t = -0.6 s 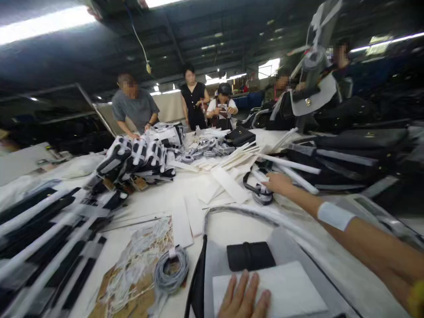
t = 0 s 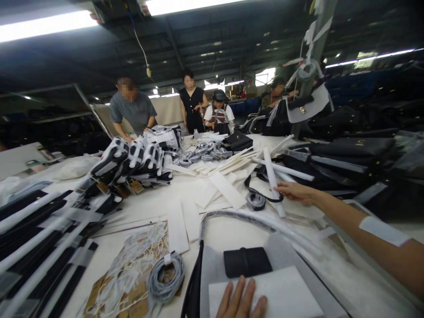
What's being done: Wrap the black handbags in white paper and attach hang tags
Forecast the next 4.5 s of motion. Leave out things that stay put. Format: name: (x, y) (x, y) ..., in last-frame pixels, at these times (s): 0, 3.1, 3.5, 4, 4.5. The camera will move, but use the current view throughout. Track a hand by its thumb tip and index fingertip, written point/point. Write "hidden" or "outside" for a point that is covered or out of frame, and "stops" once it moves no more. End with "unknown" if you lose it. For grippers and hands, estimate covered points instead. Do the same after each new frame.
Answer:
black handbag with white paper and foam padding: (258, 283) (251, 283) (248, 287) (242, 266) (240, 261)
translucent white paper strip: hidden hidden hidden (351, 296) outside

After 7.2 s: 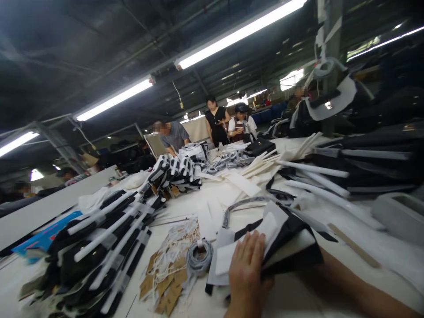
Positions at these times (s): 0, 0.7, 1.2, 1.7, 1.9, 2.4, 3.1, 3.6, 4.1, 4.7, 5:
black handbag with white paper and foam padding: (262, 245) (269, 257) (275, 266) (277, 271) stops
translucent white paper strip: hidden hidden (289, 218) (284, 225) (288, 225) (282, 218) (333, 302) outside (341, 312) (311, 266) (322, 286)
left hand: (258, 273)/(261, 237) (283, 273)/(288, 256) (304, 295)/(311, 281) (312, 299)/(313, 283) (310, 299)/(312, 283) (310, 301)/(315, 285) (304, 300)/(310, 280) (312, 308)/(318, 283) (322, 311)/(328, 294) (324, 313)/(329, 297) (321, 312)/(327, 296)
right hand: (299, 252)/(283, 239) outside/(313, 309) (291, 226)/(286, 227) (281, 226)/(284, 223) (279, 223)/(284, 224) (271, 204)/(278, 210) (364, 317)/(311, 285) outside/(319, 301) (325, 275)/(306, 261) (296, 251)/(287, 254) unknown

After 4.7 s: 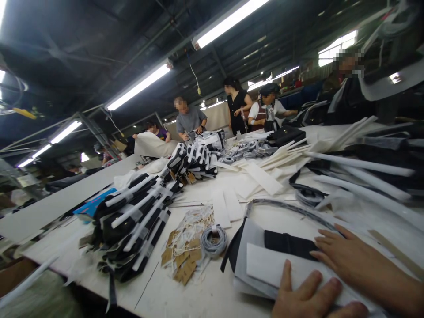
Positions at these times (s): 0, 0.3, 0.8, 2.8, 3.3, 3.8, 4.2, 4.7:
translucent white paper strip: (338, 269) (350, 292) outside hidden outside outside outside outside
left hand: outside/(361, 307) outside/(359, 305) (324, 310)/(360, 303) outside/(361, 306) outside/(361, 304) outside/(362, 302) outside/(361, 303) outside/(363, 305)

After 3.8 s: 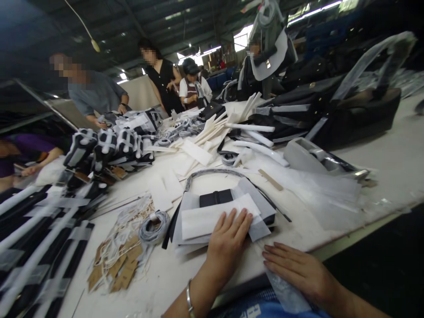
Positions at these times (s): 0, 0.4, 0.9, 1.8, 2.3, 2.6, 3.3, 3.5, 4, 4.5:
translucent white paper strip: (268, 256) (268, 262) (271, 265) (254, 222) (262, 227) (278, 277) (258, 219) (250, 212) (251, 210) (249, 207)
left hand: (248, 234)/(251, 215) (245, 232)/(251, 216) (246, 233)/(252, 217) (255, 231)/(251, 215) (247, 228)/(252, 218) (247, 228)/(253, 218) (247, 231)/(252, 221) (246, 228)/(250, 224) (240, 221)/(247, 221) (241, 223)/(248, 218)
right hand: (284, 273)/(265, 265) (294, 296)/(274, 285) (302, 296)/(279, 288) (263, 225)/(258, 220) (287, 237)/(269, 229) (300, 292)/(278, 282) (267, 210)/(249, 215) (251, 199)/(243, 206) (242, 203)/(246, 203) (238, 196)/(241, 191)

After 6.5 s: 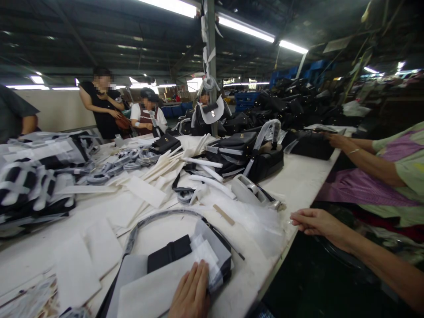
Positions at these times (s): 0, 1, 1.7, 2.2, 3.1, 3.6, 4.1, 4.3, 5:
piece of clear tape: (290, 221) (225, 252) (202, 254) (202, 251) (201, 246) hidden hidden hidden hidden
left hand: (195, 287)/(207, 266) (203, 288)/(207, 267) (201, 288)/(205, 267) (201, 283)/(207, 269) (201, 286)/(207, 268) (201, 286)/(208, 269) (203, 289)/(207, 267) (204, 289)/(207, 267) outside/(168, 291)
right hand: (289, 214)/(290, 221) (225, 255)/(229, 254) (203, 254)/(205, 248) (201, 249)/(201, 240) (190, 239)/(192, 230) (199, 256)/(188, 238) (189, 237)/(185, 229) (195, 244)/(186, 233) (206, 277)/(190, 264)

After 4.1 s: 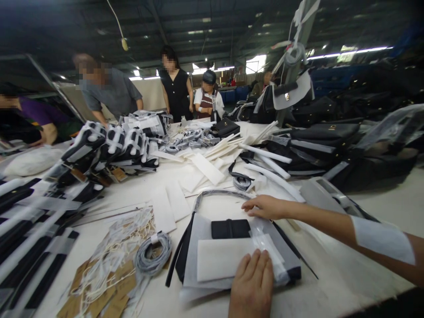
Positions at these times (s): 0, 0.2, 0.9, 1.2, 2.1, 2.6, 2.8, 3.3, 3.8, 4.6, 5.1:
black handbag with white paper and foam padding: (235, 254) (235, 254) (235, 253) (237, 250) (222, 232) (224, 229) (223, 227) (219, 222) (217, 211) (249, 252) (254, 266)
translucent white paper strip: (270, 254) (270, 254) (270, 254) (270, 254) (246, 216) (250, 217) (248, 213) (240, 204) (234, 187) (282, 246) hidden
translucent white paper strip: hidden hidden hidden hidden hidden (320, 233) (319, 230) (279, 263) (246, 279) (228, 215) (212, 209)
left hand: (270, 278)/(272, 259) (270, 278)/(272, 259) (226, 283)/(235, 259) (206, 273)/(219, 259) (199, 263)/(205, 249) (199, 261)/(208, 246) (199, 260)/(206, 243) (198, 257)/(198, 235) (194, 248)/(191, 225) (240, 284)/(250, 270) (254, 290)/(258, 284)
right hand: (250, 222)/(242, 213) (254, 231)/(243, 216) (268, 267)/(252, 247) (272, 307)/(262, 303) (250, 296)/(240, 280) (319, 227)/(314, 230) (317, 224)/(310, 226) (266, 268)/(268, 239) (221, 260)/(215, 231) (234, 215)/(229, 213) (208, 205)/(211, 203)

